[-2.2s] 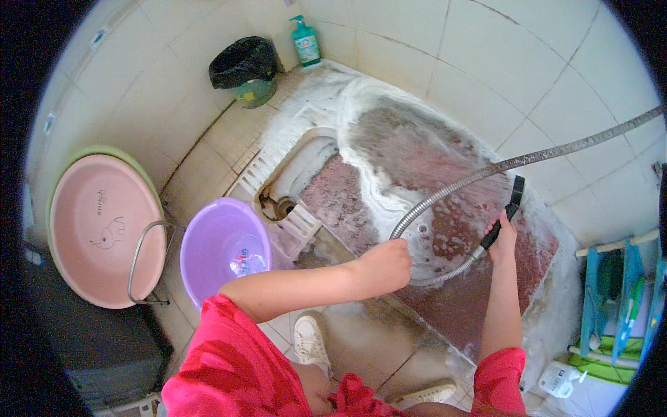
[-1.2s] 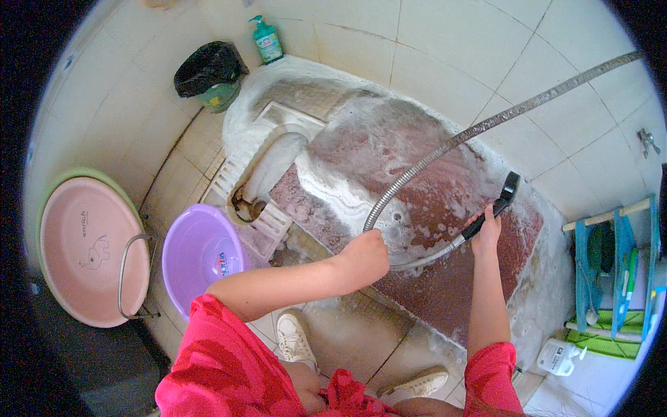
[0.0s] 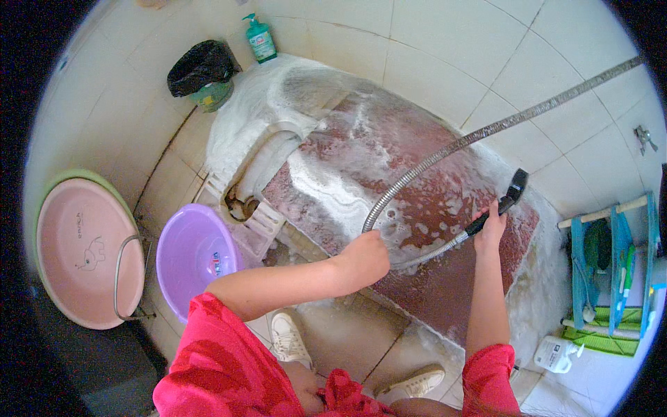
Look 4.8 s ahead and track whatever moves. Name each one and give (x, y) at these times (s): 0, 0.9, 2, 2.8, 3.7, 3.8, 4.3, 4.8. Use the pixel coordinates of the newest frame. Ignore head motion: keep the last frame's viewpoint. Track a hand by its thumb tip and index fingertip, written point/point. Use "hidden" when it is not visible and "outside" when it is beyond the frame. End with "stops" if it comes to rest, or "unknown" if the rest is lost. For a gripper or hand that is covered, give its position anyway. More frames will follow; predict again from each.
black handheld shower head: (508, 199) (514, 208) (544, 225) (536, 269) (545, 350) (548, 354) (554, 336) (556, 310)
flexible metal shower hose: (438, 155) (441, 153) (444, 142) (435, 145) (501, 195) (503, 195) (506, 186) (499, 184)
left hand: (368, 267)/(364, 265) (370, 265)/(367, 264) (406, 260)/(408, 258) (408, 259)/(414, 253) (477, 296)/(486, 293) (480, 298)/(489, 295) (482, 288)/(491, 287) (470, 286)/(481, 284)
right hand: (495, 202)/(494, 206) (504, 208)/(501, 212) (536, 220)/(533, 223) (533, 257)/(526, 258) (543, 342)/(541, 339) (546, 344)/(543, 342) (554, 328)/(549, 327) (556, 303)/(550, 303)

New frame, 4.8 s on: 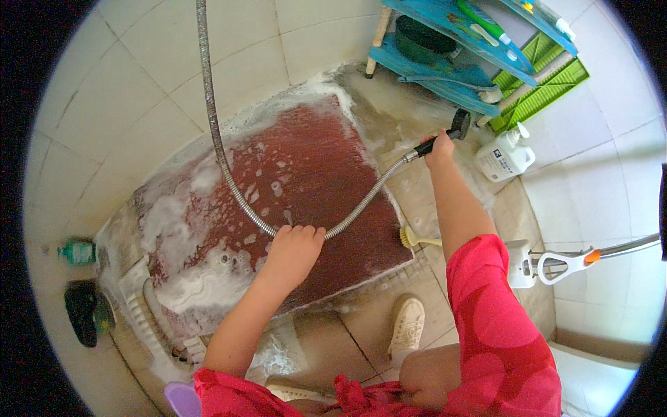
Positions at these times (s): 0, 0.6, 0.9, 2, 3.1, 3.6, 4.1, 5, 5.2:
black handheld shower head: (450, 132) (359, 110) (302, 126) (472, 244) (384, 149) (226, 197) (298, 163) (298, 149) (258, 148)
flexible metal shower hose: (222, 158) (176, 203) (157, 220) (243, 191) (191, 216) (159, 234) (162, 235) (145, 228) (154, 233)
left hand: (309, 247)/(319, 231) (253, 282)/(255, 272) (228, 306)/(233, 294) (299, 294)/(307, 284) (263, 315)/(263, 307) (237, 359)/(235, 357) (241, 352)/(239, 348) (216, 331)/(214, 328) (222, 342)/(220, 340)
right hand: (442, 128)/(437, 134) (348, 115)/(349, 123) (293, 133)/(296, 142) (462, 241)/(456, 244) (373, 154)/(373, 162) (227, 210)/(236, 209) (286, 170)/(287, 179) (282, 152)/(282, 160) (247, 155)/(249, 163)

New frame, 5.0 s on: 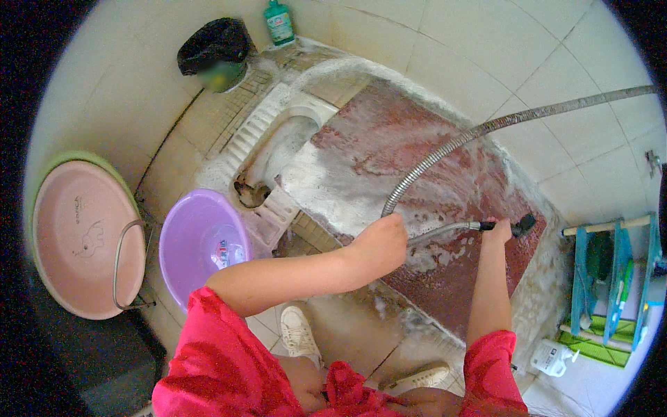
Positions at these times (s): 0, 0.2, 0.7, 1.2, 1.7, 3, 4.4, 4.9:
black handheld shower head: (516, 226) (511, 198) (493, 167) (537, 259) (558, 247) (532, 238) (494, 260) (479, 227)
flexible metal shower hose: (459, 142) (462, 156) (460, 167) (474, 138) (499, 164) (488, 160) (480, 196) (482, 202)
left hand: (385, 254)/(382, 249) (379, 267)/(376, 262) (379, 281)/(377, 275) (413, 260)/(412, 255) (442, 276)/(443, 272) (406, 287)/(406, 281) (390, 310)/(391, 301) (386, 312)/(386, 306)
right hand: (508, 214)/(501, 216) (501, 190)/(496, 194) (485, 168)/(483, 176) (532, 245)/(526, 245) (551, 241)/(546, 242) (523, 233)/(519, 237) (483, 257)/(479, 263) (465, 228)/(462, 235)

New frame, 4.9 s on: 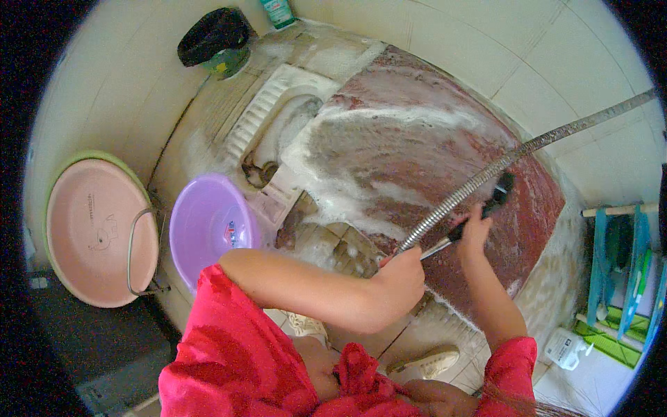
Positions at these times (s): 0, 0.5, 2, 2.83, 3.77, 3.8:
black handheld shower head: (492, 202) (445, 172) (513, 182) (453, 315) (451, 355) (449, 351)
flexible metal shower hose: (490, 172) (480, 163) (472, 132) (399, 184) (441, 217) (438, 214)
left hand: (387, 291)/(387, 284) (375, 293)/(373, 287) (374, 263)/(373, 257) (364, 263)/(361, 263) (394, 295)/(392, 293) (390, 290)/(388, 289)
right hand: (477, 203)/(474, 211) (431, 184)/(434, 188) (500, 177)/(495, 183) (437, 312)/(432, 318) (444, 347)/(436, 350) (438, 342)/(431, 346)

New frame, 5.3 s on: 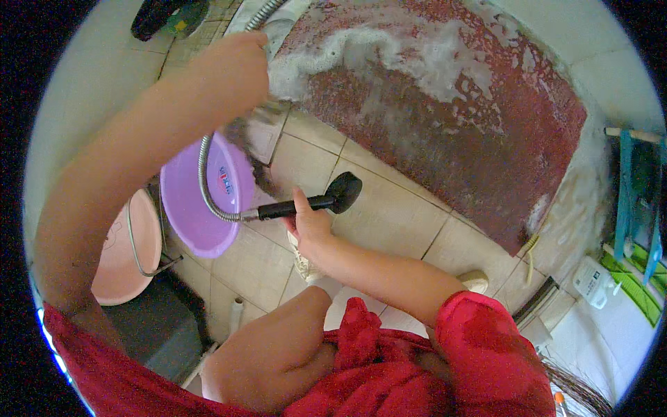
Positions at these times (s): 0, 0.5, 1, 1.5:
black handheld shower head: (325, 200) (515, 271) (455, 198) (531, 207)
flexible metal shower hose: (212, 130) (413, 86) (349, 58) (372, 63)
left hand: (239, 86)/(238, 84) (388, 167)/(381, 161) (345, 157)/(332, 140) (379, 127)/(361, 88)
right hand: (298, 192)/(300, 208) (501, 254)/(492, 262) (434, 197)/(435, 210) (515, 196)/(511, 202)

